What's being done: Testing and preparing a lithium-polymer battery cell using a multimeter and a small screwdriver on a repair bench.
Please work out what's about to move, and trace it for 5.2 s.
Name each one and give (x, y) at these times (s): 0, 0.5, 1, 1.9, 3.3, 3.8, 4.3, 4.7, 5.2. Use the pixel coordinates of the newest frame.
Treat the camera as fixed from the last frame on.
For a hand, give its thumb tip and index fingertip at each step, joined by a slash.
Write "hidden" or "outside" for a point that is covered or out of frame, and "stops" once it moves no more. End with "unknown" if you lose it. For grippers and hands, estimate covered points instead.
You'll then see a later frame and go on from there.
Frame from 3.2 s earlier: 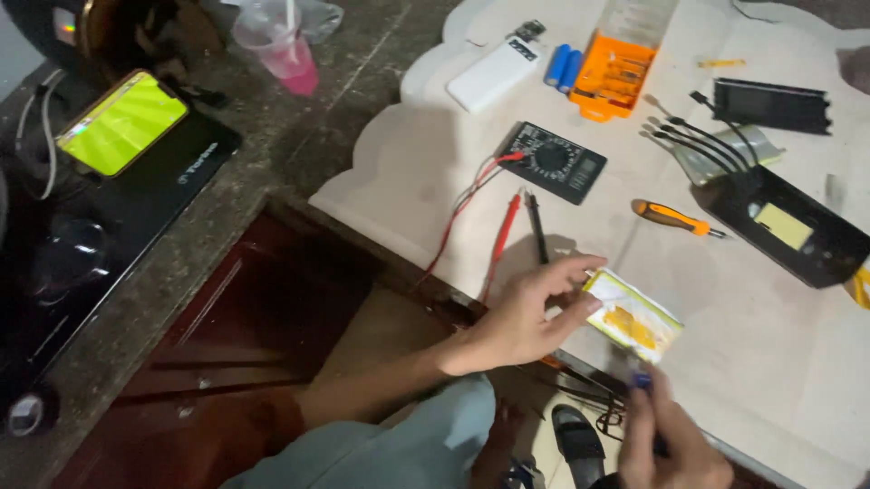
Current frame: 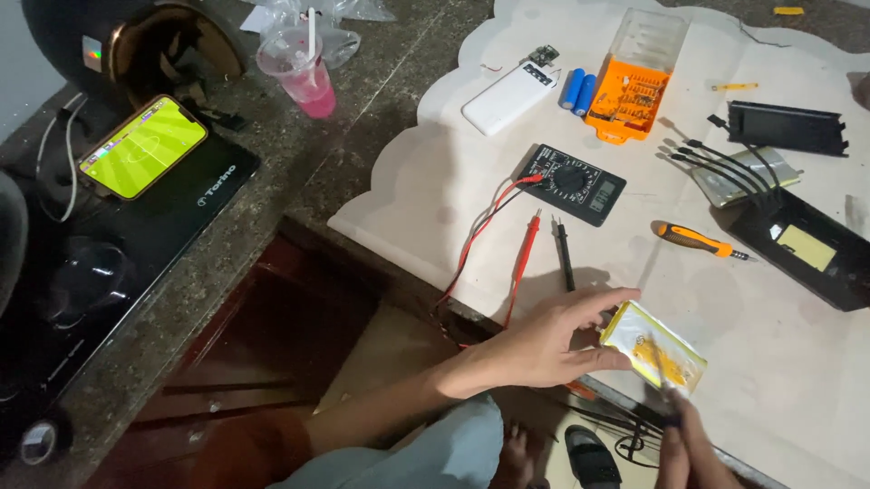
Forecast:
blue-handled screwdriver: (670, 394) (645, 422) (628, 413) (669, 396) (632, 403) (638, 387) (636, 393) (663, 390) (667, 397)
right hand: (665, 432)/(667, 399) (643, 439)/(647, 398) (628, 448)/(638, 398) (646, 443)/(660, 393) (628, 440)/(645, 391) (633, 432)/(648, 383) (633, 435)/(646, 385) (656, 434)/(668, 388) (656, 442)/(665, 401)

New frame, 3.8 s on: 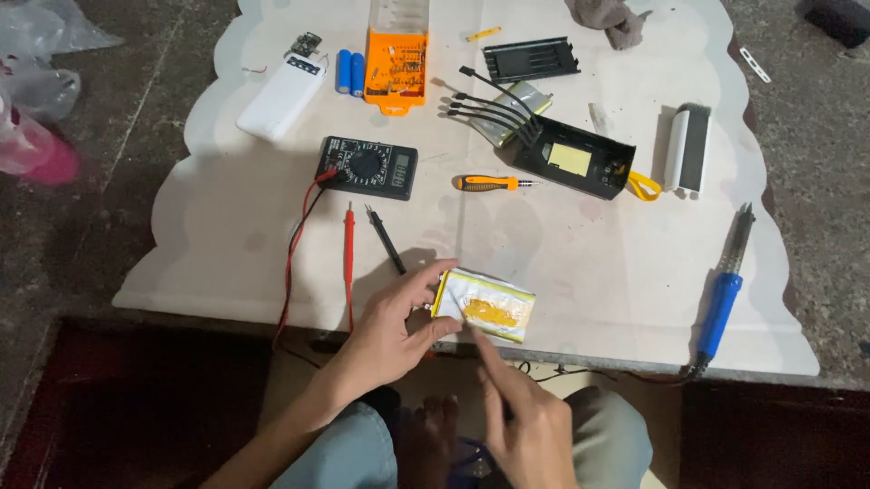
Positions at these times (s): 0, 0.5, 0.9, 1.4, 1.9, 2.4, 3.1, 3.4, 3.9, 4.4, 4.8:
blue-handled screwdriver: (477, 337) (479, 343) (499, 329) (511, 330) (507, 338) (504, 337) (483, 353) (492, 346) (475, 345) (471, 341) (503, 325)
right hand: (487, 377)/(481, 330) (488, 380)/(481, 332) (506, 369)/(500, 326) (511, 374)/(505, 337) (504, 375)/(497, 331) (506, 383)/(502, 340) (493, 389)/(489, 342) (494, 384)/(487, 335) (493, 384)/(485, 337) (492, 383)/(483, 334) (507, 373)/(497, 323)

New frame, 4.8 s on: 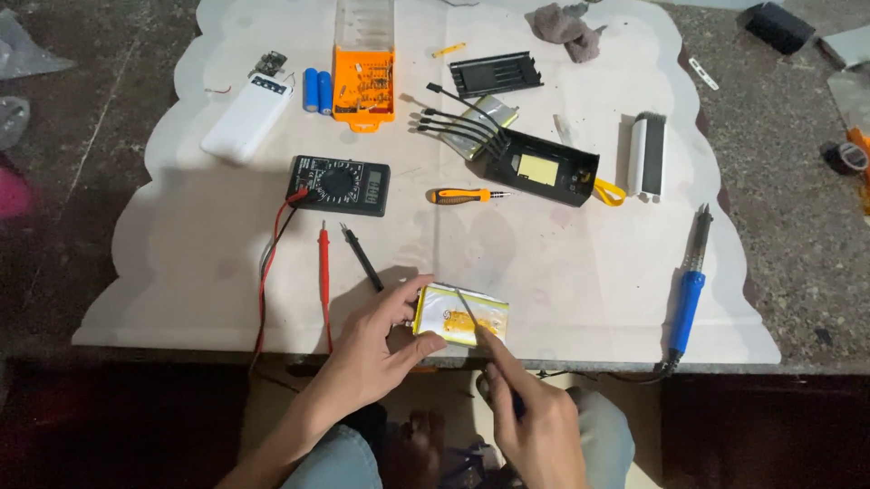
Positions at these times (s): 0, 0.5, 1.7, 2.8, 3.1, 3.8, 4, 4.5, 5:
silver lithium-polymer cell with yellow glue patch: (462, 316) (461, 319) (462, 319) (473, 307) (468, 283) stops
blue-handled screwdriver: (483, 334) (475, 336) (460, 356) (582, 286) (576, 272) (586, 272) stops
clear plastic cup of pink drink: (14, 192) (14, 192) (14, 192) (14, 192) (14, 192) outside outside (380, 411) (412, 438)
white plastic spoon: outside outside outside outside outside outside outside (470, 355) (474, 421)
left hand: (440, 343)/(430, 279) (439, 340)/(431, 277) (438, 342)/(430, 279) (449, 338)/(433, 269) (417, 301)/(385, 257) outside (54, 152)/outside (435, 428)/(383, 324) (454, 427)/(419, 352)
right hand: (488, 382)/(476, 334) (480, 385)/(471, 339) (473, 388)/(462, 340) (585, 301)/(580, 267) (587, 280)/(581, 260) (664, 268)/(657, 271) (601, 297)/(604, 255) (504, 354)/(492, 319) (513, 432)/(511, 429)

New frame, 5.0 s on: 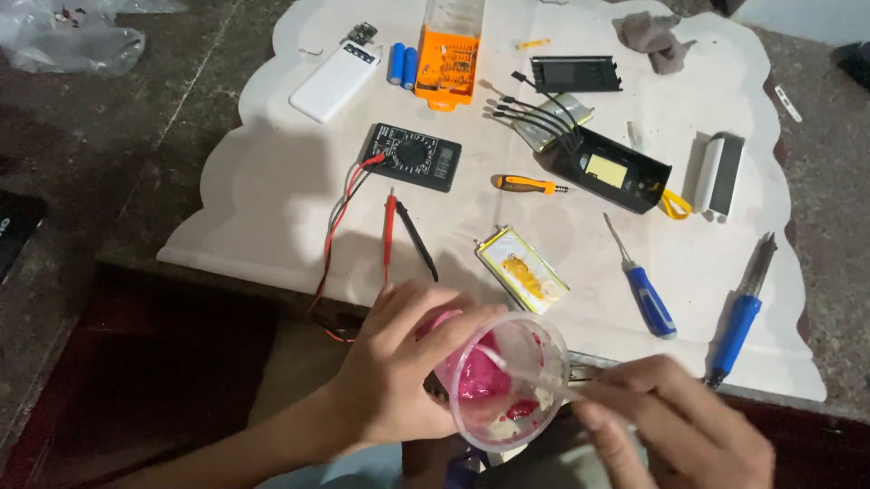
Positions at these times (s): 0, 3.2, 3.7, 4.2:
left hand: (516, 388)/(499, 310) (321, 390)/(340, 381) unknown
right hand: (577, 398)/(572, 397) (706, 401)/(698, 414) (561, 330)/(613, 263) (516, 305)/(570, 244)

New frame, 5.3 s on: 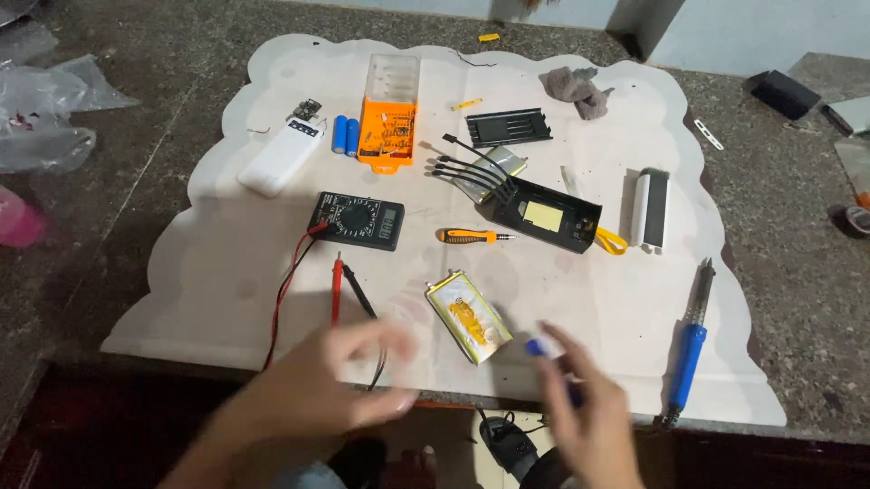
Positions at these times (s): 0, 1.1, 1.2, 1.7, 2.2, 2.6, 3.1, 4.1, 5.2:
silver lithium-polymer cell with yellow glue patch: (468, 316) (470, 334) stops
blue-handled screwdriver: (538, 350) (506, 377) (489, 401) (484, 401) (502, 397) (515, 381) (513, 393) (505, 396) (545, 364)
left hand: (405, 400)/(380, 386) (452, 365)/(439, 307) (454, 366)/(439, 308) (444, 369)/(437, 315) (446, 370)/(437, 314) (438, 373)/(430, 312) (439, 376)/(432, 313) (440, 371)/(432, 311) (267, 329)/(265, 310)
right hand: (549, 361)/(544, 327) (502, 404)/(496, 371) (498, 412)/(492, 378) (493, 410)/(483, 381) (497, 410)/(492, 378) (526, 388)/(517, 368) (526, 395)/(523, 372) (515, 401)/(507, 385) (552, 371)/(544, 352)

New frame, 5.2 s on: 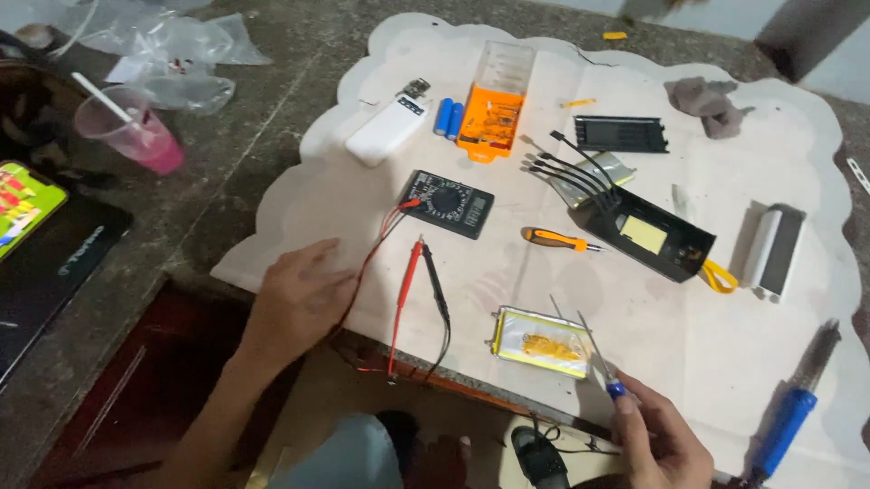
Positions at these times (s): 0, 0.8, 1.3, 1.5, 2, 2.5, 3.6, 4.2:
blue-handled screwdriver: (616, 388) (612, 390) (609, 390) (600, 396) (598, 405) (584, 393) (569, 415) (599, 415)
left hand: (349, 287)/(351, 269) (368, 321)/(355, 333) (335, 302)/(314, 332) (432, 331)/(434, 286) (513, 369)/(514, 307) stops
right hand: (624, 398)/(616, 376) (618, 402)/(614, 377) (616, 403)/(610, 376) (601, 413)/(596, 386) (589, 428)/(590, 402) (569, 418)/(570, 394) (559, 418)/(555, 396) (589, 431)/(595, 411)

